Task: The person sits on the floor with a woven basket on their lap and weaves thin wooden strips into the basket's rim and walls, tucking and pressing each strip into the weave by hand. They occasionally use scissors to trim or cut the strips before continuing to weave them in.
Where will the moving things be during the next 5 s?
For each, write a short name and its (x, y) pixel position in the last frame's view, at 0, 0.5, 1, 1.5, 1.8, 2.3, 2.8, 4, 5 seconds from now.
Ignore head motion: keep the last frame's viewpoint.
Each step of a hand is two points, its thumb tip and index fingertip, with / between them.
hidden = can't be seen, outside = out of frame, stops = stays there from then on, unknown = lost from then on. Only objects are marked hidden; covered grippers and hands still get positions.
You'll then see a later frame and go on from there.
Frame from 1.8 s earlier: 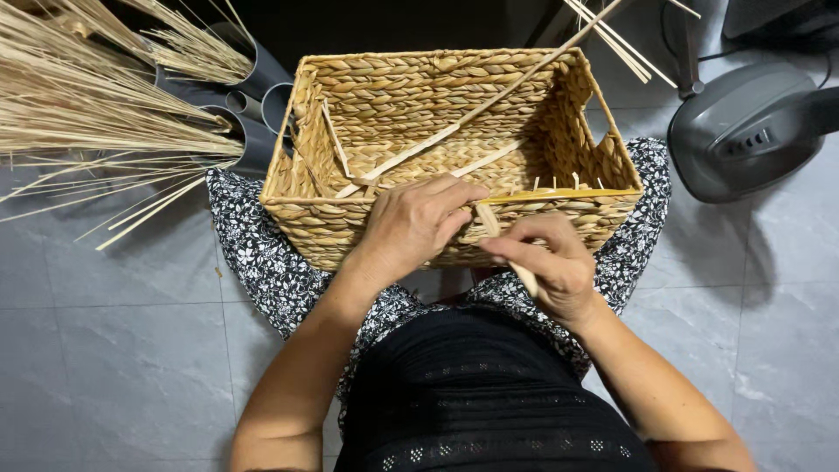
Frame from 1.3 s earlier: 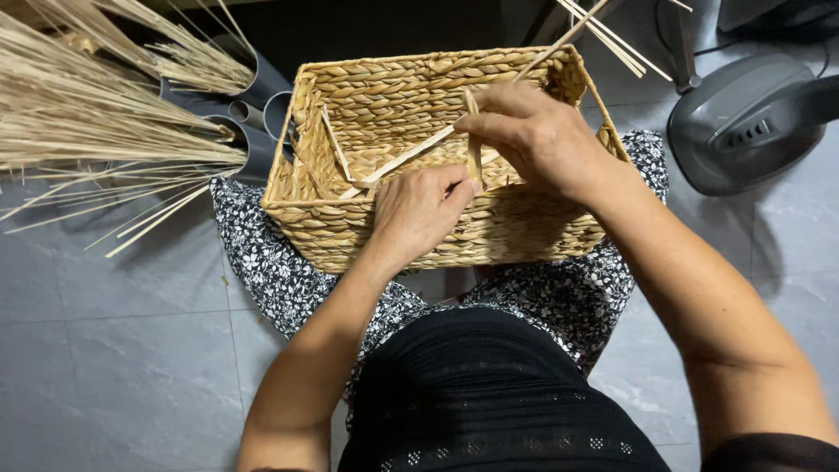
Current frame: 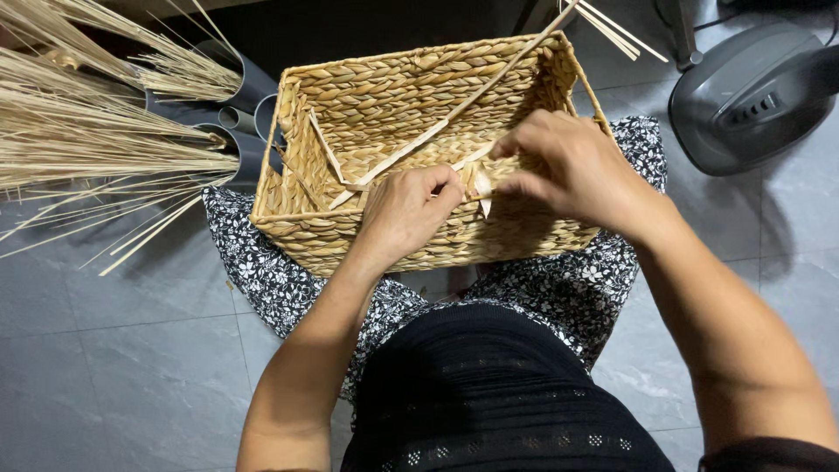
short flat weaving strip: (480, 187) (491, 201) (487, 217) (481, 159) (478, 175) (474, 181) (482, 193) (484, 168) (486, 184)
left hand: (458, 185)/(453, 197) (462, 185)/(451, 194) (463, 201)/(473, 189) (480, 189)/(466, 194) (480, 199)/(463, 189) (479, 205)/(458, 183) (477, 198)/(465, 193) (479, 190)/(471, 192) (491, 200)/(474, 185)
right hand: (499, 193)/(494, 168) (517, 213)/(522, 213) (500, 243)/(507, 245) (494, 142)/(470, 122) (489, 164)/(476, 148) (477, 169)/(472, 164) (494, 181)/(485, 177) (488, 155)/(488, 142) (494, 178)/(494, 172)

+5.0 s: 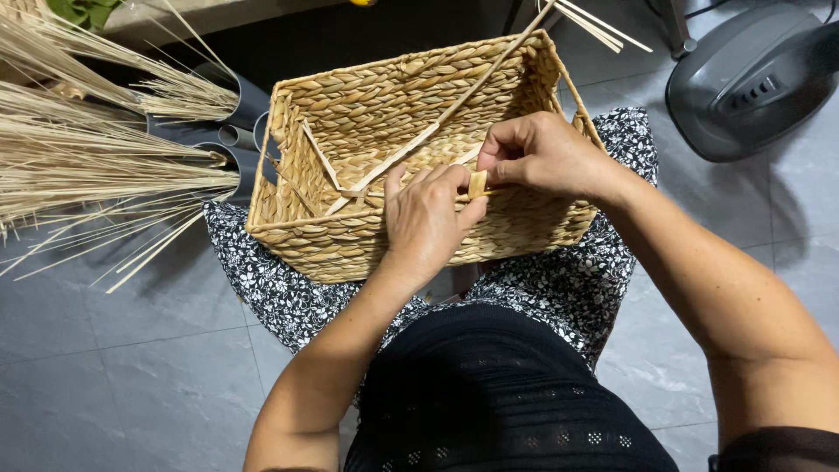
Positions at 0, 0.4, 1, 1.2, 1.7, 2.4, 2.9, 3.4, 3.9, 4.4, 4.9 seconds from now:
short flat weaving strip: (477, 184) (483, 189) (488, 192) (496, 192) (495, 191) (486, 187) (494, 186) (497, 184) (507, 181) (506, 185) hidden
left hand: (484, 199)/(465, 185) (485, 201)/(470, 191) (479, 184)/(468, 195) (478, 182)/(472, 193) (478, 183)/(468, 192) (480, 204)/(471, 191) (431, 229)/(426, 186) (471, 227)/(460, 189) (463, 198)/(436, 197) (347, 177)/(337, 193) (334, 152)/(331, 147)
right hand: (485, 177)/(485, 171) (495, 187)/(491, 179) (506, 195)/(501, 182) (514, 197)/(510, 176) (506, 203)/(506, 196) (491, 180)/(499, 173) (495, 176)/(500, 171) (498, 171)/(503, 166) (510, 166)/(513, 162) (508, 172)/(512, 167) (505, 236)/(510, 234)

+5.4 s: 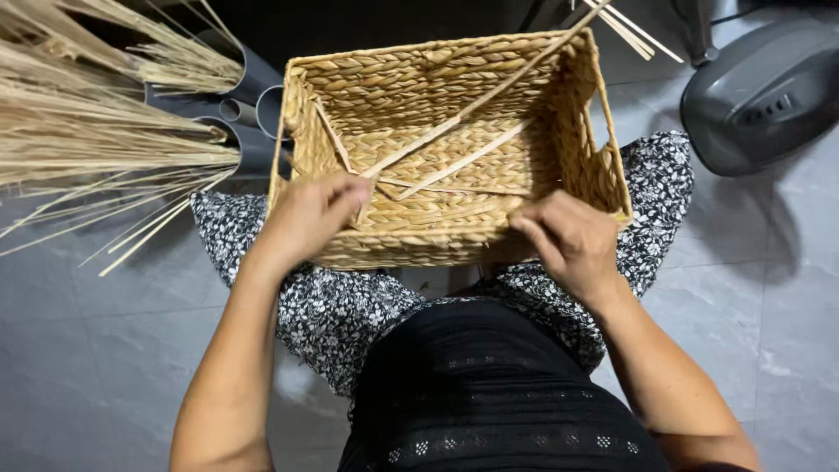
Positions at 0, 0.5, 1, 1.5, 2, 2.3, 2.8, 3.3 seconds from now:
rectangular woven basket: (446, 155) (432, 157) (427, 157) (430, 159) (444, 169) (448, 168) (461, 165) (438, 162)
short flat weaving strip: hidden hidden hidden (503, 252) (524, 310) (526, 305) (538, 299) (526, 273)
left hand: (365, 200)/(364, 189) (391, 257)/(396, 226) (493, 220)/(492, 213) (494, 245)/(494, 245) (518, 300)/(513, 304) (520, 298)/(512, 299) (529, 297)/(522, 294) (519, 276)/(514, 274)
right hand: (511, 220)/(519, 219) (486, 211)/(496, 212) (622, 174)/(607, 166) (614, 223)/(612, 185) (636, 278)/(644, 232) (639, 272)/(647, 228) (515, 199)/(499, 170) (468, 197)/(460, 179)

